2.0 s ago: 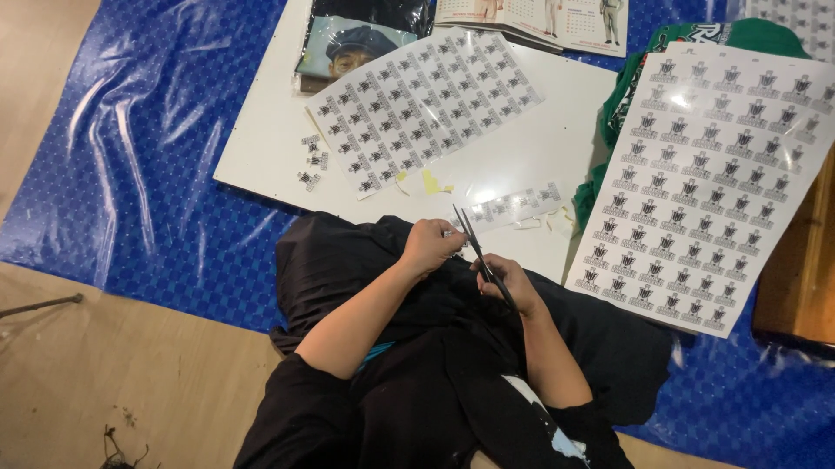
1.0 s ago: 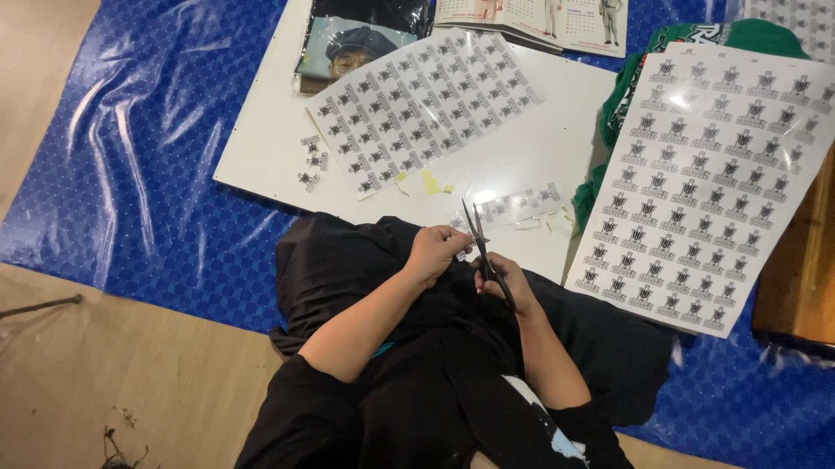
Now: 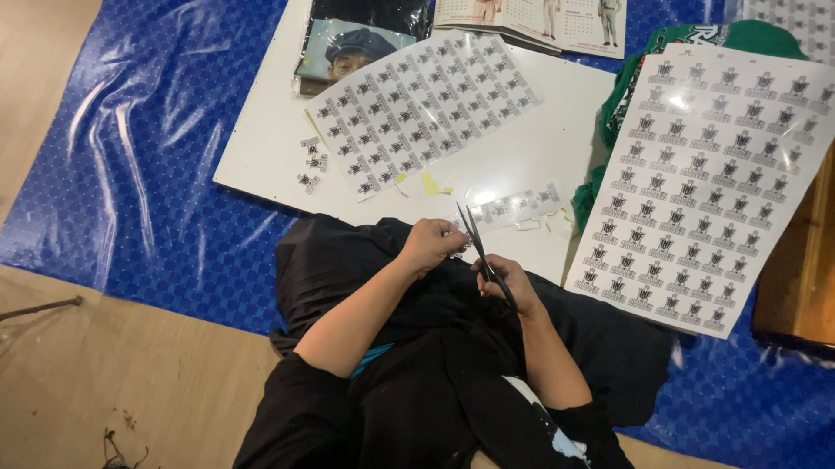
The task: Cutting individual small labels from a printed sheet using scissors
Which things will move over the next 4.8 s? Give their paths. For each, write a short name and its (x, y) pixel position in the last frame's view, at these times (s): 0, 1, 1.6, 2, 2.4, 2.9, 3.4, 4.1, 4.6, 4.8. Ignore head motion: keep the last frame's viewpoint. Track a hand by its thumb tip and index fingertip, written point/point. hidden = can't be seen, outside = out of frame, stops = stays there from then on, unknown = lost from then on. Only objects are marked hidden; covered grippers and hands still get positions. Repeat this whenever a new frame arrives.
black-handled scissors: (481, 254) (480, 266) (507, 245) (499, 253) (499, 249) (507, 247) (504, 246) (507, 252) (508, 252) (500, 253)
small trimmed logo label: (466, 249) (455, 253) (389, 195) (360, 192) (332, 157) stops
pale paper offcut: hidden hidden (444, 251) (444, 251) (444, 251) (444, 251) (448, 252) (466, 151) stops
left hand: (465, 241)/(463, 244) (451, 249)/(452, 250) (384, 188)/(390, 190) (359, 191)/(356, 190) (371, 195)/(357, 192) (433, 245)/(428, 215) (439, 238)/(444, 227) (426, 197)/(417, 192) (471, 219)/(455, 216) (457, 223)/(452, 223)
right hand: (480, 288)/(474, 270) (485, 295)/(477, 280) (498, 265)/(497, 254) (490, 267)/(493, 262) (486, 268)/(494, 256) (498, 268)/(513, 258) (494, 265)/(507, 256) (498, 262)/(505, 261) (498, 262)/(505, 263) (494, 270)/(496, 260)

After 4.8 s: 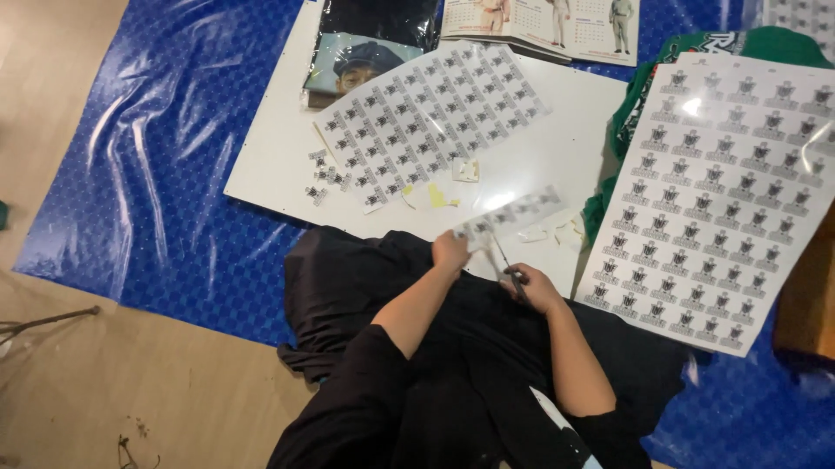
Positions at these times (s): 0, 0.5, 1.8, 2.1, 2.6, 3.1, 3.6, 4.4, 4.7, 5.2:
black-handled scissors: (508, 267) (470, 287) (461, 283) (461, 282) (459, 282) (459, 283) (459, 281) (465, 275) (469, 273) (479, 277)
strip of printed labels: (509, 216) (459, 214) (474, 233) (474, 232) (473, 230) (473, 229) (476, 236) (482, 230) (497, 226) (501, 233)
left hand: (465, 237)/(460, 237) (420, 236)/(419, 232) (440, 249)/(429, 237) (439, 249)/(428, 237) (440, 248)/(429, 236) (440, 248)/(428, 237) (443, 254)/(433, 238) (440, 246)/(439, 250) (440, 246)/(436, 248) (431, 243)/(433, 241)
right hand: (501, 284)/(504, 274) (465, 304)/(472, 303) (452, 298)/(454, 292) (453, 299)/(454, 293) (451, 299)/(453, 295) (451, 301)/(453, 296) (451, 297)/(453, 294) (454, 292)/(458, 288) (456, 286)/(461, 284) (483, 268)/(469, 284)

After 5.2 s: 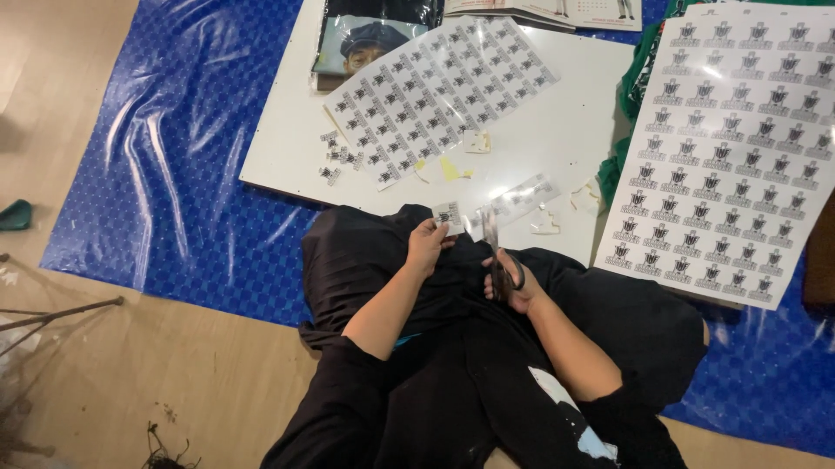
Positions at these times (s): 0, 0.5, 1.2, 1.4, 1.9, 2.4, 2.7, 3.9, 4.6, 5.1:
black-handled scissors: (496, 255) (508, 238) (507, 236) (514, 230) (513, 221) (504, 178) (506, 146) (489, 171) (519, 176) (514, 184)
strip of printed labels: (517, 202) (574, 167) stops
square logo label: (447, 218) (454, 223) (480, 254) (482, 271) (463, 220) (452, 171) (452, 140) (472, 193) (462, 132) (474, 126)
left hand: (445, 225)/(446, 223) (452, 228)/(450, 228) (474, 262)/(471, 263) (475, 278)/(468, 274) (465, 228)/(465, 232) (446, 179)/(448, 176) (447, 150)/(445, 144) (469, 192)/(466, 185) (454, 150)/(452, 155) (463, 146)/(457, 151)
right hand: (499, 246)/(486, 263) (486, 250)/(494, 239) (486, 259)/(496, 239) (488, 257)/(498, 239) (490, 245)/(498, 228) (509, 210)/(517, 182) (490, 177)/(507, 152) (481, 198)/(484, 173) (508, 199)/(508, 182) (507, 215)/(508, 196)

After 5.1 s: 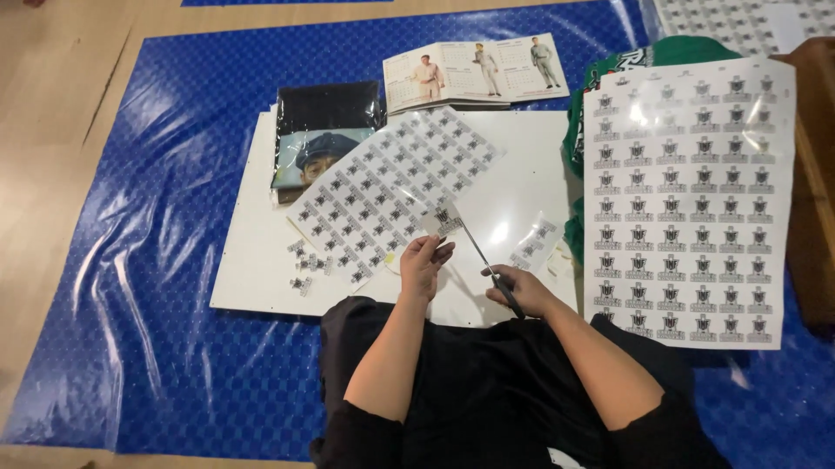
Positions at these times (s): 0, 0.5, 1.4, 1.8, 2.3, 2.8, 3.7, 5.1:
square logo label: (444, 218) (453, 236) (433, 231) (431, 237) (432, 235) (457, 245) stops
left hand: (436, 236)/(432, 241) (437, 240)/(435, 237) (427, 234)/(425, 229) (424, 234)/(420, 229) (439, 240)/(431, 233) (471, 255)/(461, 247) stops

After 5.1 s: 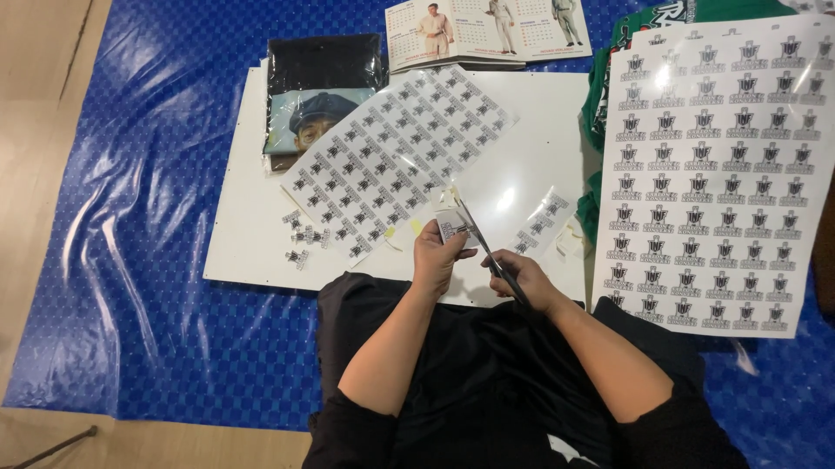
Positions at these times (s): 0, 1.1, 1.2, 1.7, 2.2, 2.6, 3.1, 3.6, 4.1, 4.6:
square logo label: (454, 227) (460, 231) (460, 231) (462, 232) (467, 232) (470, 232) (470, 232) (464, 232) (461, 227) (464, 223)

